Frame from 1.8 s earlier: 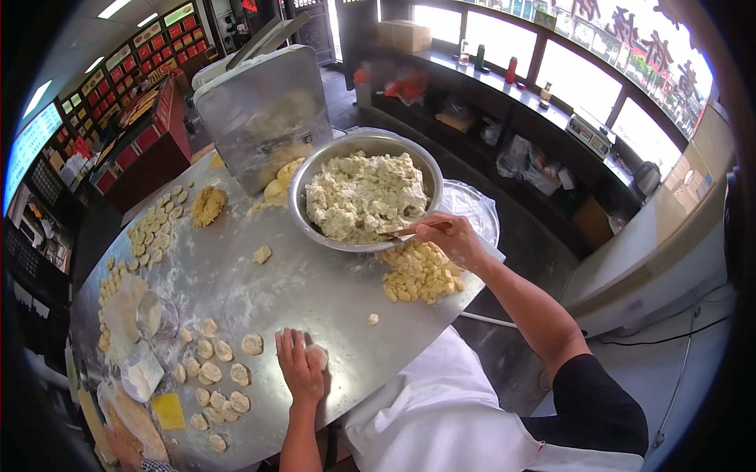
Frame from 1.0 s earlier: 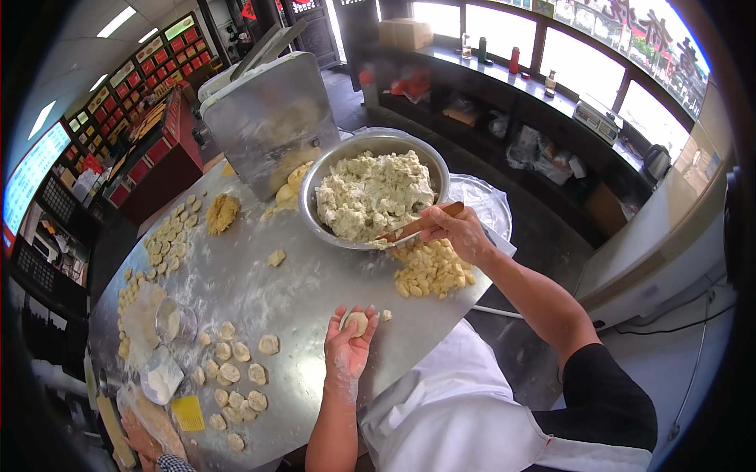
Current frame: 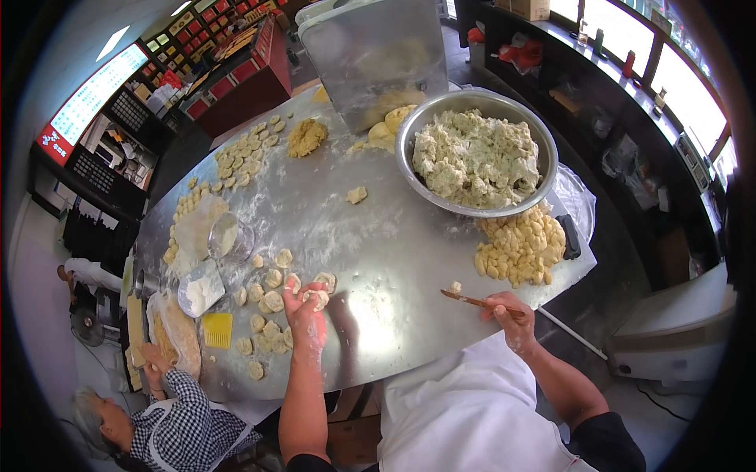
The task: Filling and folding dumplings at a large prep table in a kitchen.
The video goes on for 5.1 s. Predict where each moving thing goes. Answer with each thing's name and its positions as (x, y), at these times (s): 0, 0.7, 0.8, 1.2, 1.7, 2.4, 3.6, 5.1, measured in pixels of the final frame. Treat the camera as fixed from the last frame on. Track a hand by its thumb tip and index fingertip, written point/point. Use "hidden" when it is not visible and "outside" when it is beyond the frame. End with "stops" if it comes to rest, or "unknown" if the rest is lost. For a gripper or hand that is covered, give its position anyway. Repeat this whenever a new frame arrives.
wooden spatula: (480, 303) (475, 303) (475, 302) (486, 293) (498, 287) (517, 275) (516, 197) (511, 198)
round dough dumpling: (317, 299) (312, 279) (311, 276) (309, 265) stops
round dough dumpling: (357, 195) (357, 195) (357, 195) (387, 246) hidden hidden (418, 288) (437, 271)
left hand: (314, 293)/(297, 276) (323, 212)/(314, 201) (341, 207)/(330, 196) (392, 255)/(383, 241) (418, 288)/(408, 294) (437, 293)/(433, 273) (403, 279)/(408, 272) (429, 262)/(431, 251)
right hand: (496, 308)/(488, 302) (496, 314)/(487, 308) (495, 314)/(488, 308) (504, 305)/(493, 296) (519, 295)/(505, 286) (539, 285)/(525, 275) (538, 182)/(521, 186) (513, 194)/(510, 191)

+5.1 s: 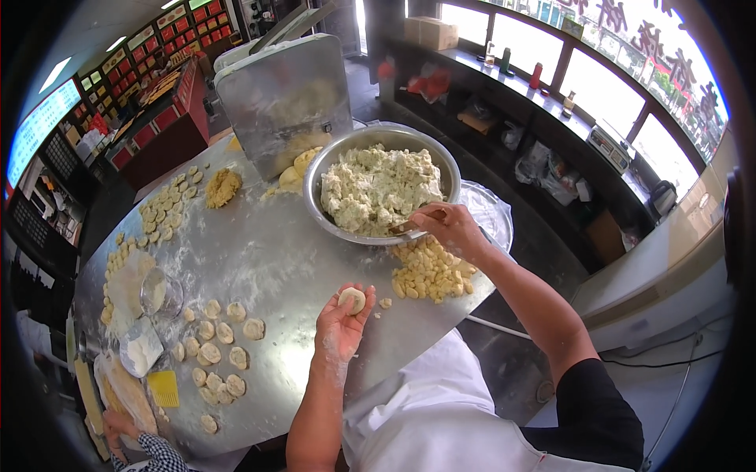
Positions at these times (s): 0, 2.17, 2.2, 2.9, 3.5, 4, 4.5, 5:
wooden spatula: (416, 222) (404, 306) (409, 303) (424, 297) (378, 300) (385, 296) stops
round dough dumpling: (351, 300) (252, 375) stops
round dough dumpling: (189, 315) hidden hidden hidden (320, 347) (338, 350) (355, 342) (341, 350)
left hand: (347, 295)/(348, 284) (182, 331)/(177, 316) (188, 322)/(182, 308) (384, 294)/(378, 284) (303, 332)/(310, 325) (329, 348)/(324, 329) (342, 341)/(347, 326) (344, 352)/(338, 328)
right hand: (418, 218)/(415, 216) (427, 311)/(416, 309) (430, 309)/(419, 306) (438, 306)/(430, 297) (402, 330)/(384, 316) (427, 289)/(424, 282) (357, 349)/(354, 333) (355, 361)/(345, 342)

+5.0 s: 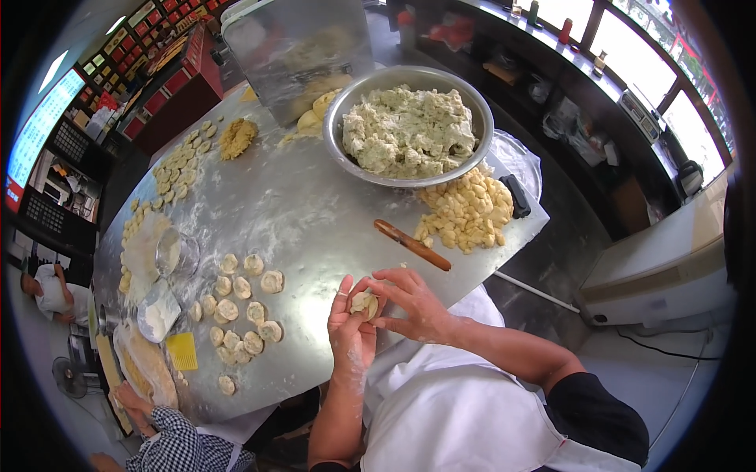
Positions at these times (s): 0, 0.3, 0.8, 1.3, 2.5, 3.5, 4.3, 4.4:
wooden spatula: (412, 244) (412, 244) (412, 244) (412, 244) (412, 244) (421, 242) (434, 166) (435, 160)
round dough dumpling: (364, 304) (368, 308) (374, 307) (367, 315) hidden (357, 304) (382, 267) (381, 253)
left hand: (367, 305)/(361, 278) (367, 312)/(367, 285) (372, 310)/(379, 289) (365, 308)/(374, 292) (310, 327)/(309, 314) (350, 302)/(343, 292) (363, 262)/(371, 249) (366, 247)/(373, 235)
right hand: (379, 315)/(368, 294) (378, 323)/(366, 293) (378, 329)/(360, 291) (381, 328)/(365, 293) (353, 312)/(343, 281) (429, 250)/(438, 242) (448, 150)/(441, 153) (456, 143)/(447, 147)

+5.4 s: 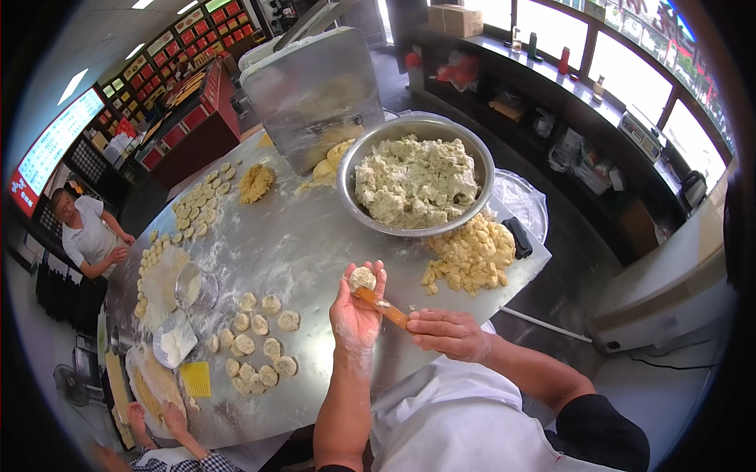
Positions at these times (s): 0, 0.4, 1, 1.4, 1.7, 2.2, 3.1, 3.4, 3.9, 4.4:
wooden spatula: (390, 312) (435, 300) (432, 305) (409, 319) (415, 337) (414, 297) (410, 307) (412, 305) (415, 296) (419, 287)
round dough dumpling: (361, 280) (284, 331) (238, 363) (216, 378) stops
left hand: (341, 278)/(354, 265) (288, 331)/(278, 317) (225, 373)/(209, 371) (382, 364)/(370, 344) (388, 355)/(372, 339) (384, 327)/(373, 311) (379, 318)/(377, 310) (384, 316)/(381, 308) (396, 308)/(392, 298) (406, 308)/(403, 297)
right hand: (428, 338)/(419, 329) (464, 307)/(453, 301) (457, 310)/(448, 306) (440, 329)/(433, 323) (424, 341)/(419, 336) (438, 309)/(436, 304) (436, 317)/(434, 314) (439, 316)/(436, 313) (441, 309)/(444, 310) (445, 305)/(448, 303)

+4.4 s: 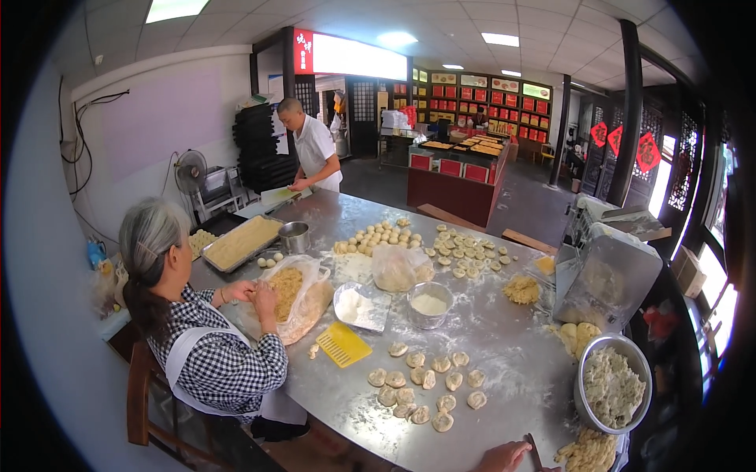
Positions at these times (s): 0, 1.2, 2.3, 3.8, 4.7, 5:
round dough dumpling: (476, 400) (476, 400) (476, 400) (463, 396) (447, 383) (447, 383)
left hand: (522, 456)/(528, 449) (386, 377)/(376, 358) (415, 379)/(419, 359) (444, 398)/(459, 384) (425, 421)/(450, 414) (410, 411)/(430, 385)

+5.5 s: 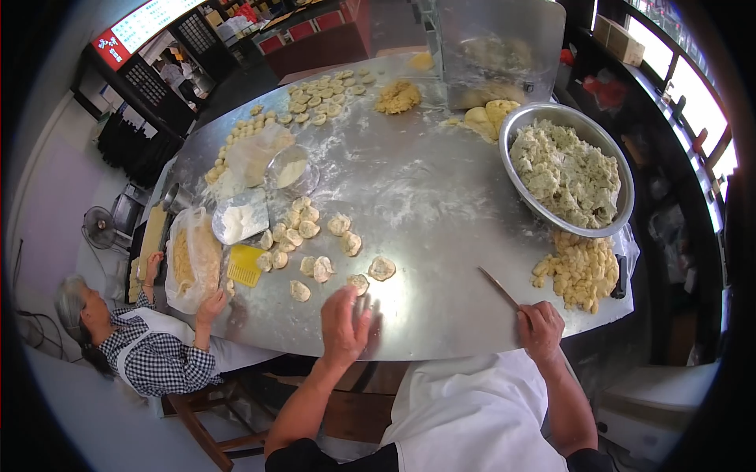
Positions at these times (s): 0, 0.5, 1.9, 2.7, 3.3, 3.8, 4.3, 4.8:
left hand: (368, 313)/(354, 291) (494, 300)/(490, 269) stops

